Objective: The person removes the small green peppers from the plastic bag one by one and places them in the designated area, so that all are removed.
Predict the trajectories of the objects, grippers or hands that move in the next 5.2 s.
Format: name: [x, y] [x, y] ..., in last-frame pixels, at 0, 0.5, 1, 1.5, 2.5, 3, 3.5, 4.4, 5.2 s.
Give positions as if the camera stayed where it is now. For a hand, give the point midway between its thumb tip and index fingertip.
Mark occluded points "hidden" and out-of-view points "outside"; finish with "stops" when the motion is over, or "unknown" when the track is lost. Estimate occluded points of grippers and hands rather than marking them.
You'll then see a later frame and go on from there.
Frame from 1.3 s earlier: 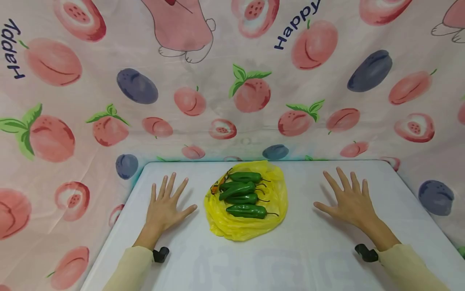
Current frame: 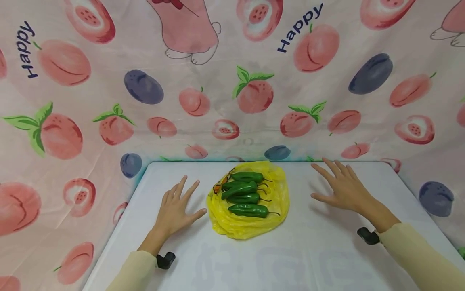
slim green pepper: [240, 189] [240, 189] [240, 189] [240, 189] [240, 189] [240, 189] [236, 189] [234, 190] [238, 176]
left hand: [203, 196] [210, 204] [217, 213] [223, 217] [225, 221] stops
right hand: [313, 180] [305, 175] [294, 169] [283, 167] [247, 177] [235, 186] [236, 188] [236, 189] [239, 176]

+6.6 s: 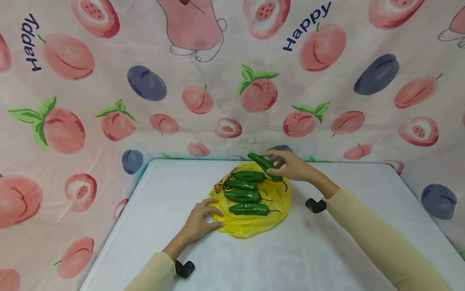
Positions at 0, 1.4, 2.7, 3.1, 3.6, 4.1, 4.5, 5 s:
slim green pepper: [265, 166] [300, 167] [304, 172] [304, 175] [304, 176] stops
right hand: [265, 164] [300, 165] [303, 168] [303, 170] [302, 171] [300, 172] stops

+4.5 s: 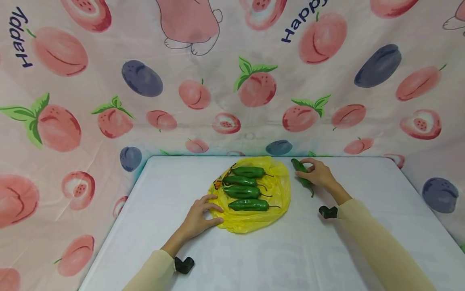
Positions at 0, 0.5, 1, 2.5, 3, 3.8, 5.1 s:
right hand: [299, 168] [298, 169] [300, 168] [306, 166] [301, 166] [289, 160] [266, 160]

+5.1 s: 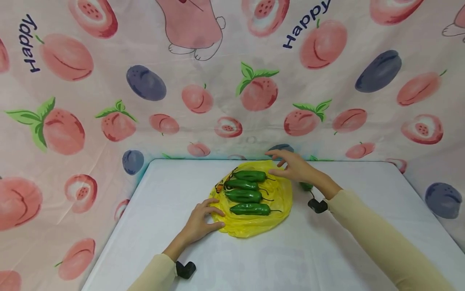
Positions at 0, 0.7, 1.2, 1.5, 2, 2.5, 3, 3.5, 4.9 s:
right hand: [268, 164] [257, 164] [252, 168] [251, 170] [249, 173] [249, 175] [250, 177] [250, 177] [259, 178]

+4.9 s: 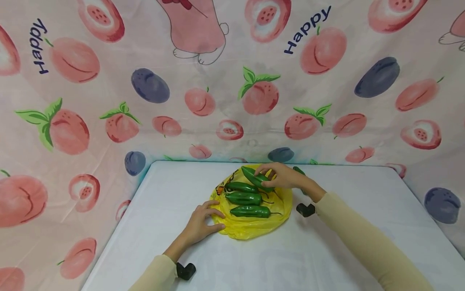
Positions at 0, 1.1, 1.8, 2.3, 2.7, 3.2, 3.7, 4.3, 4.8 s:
plump green pepper: [256, 179] [260, 176] [279, 170] [295, 168] [306, 167] [314, 167] [318, 168] stops
right hand: [259, 180] [262, 178] [281, 173] [297, 169] [307, 169] [314, 169] [318, 169] stops

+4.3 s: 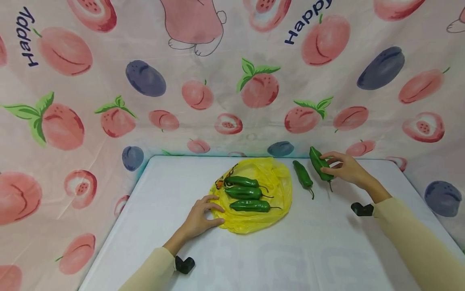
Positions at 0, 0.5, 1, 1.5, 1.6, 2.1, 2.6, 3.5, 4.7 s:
plump green pepper: [320, 164] [319, 166] [317, 169] [316, 170] [316, 170] [315, 172] [315, 172] [314, 172] [315, 176]
right hand: [321, 164] [319, 166] [316, 169] [315, 170] [315, 170] [314, 171] [314, 171] [314, 171] [304, 157]

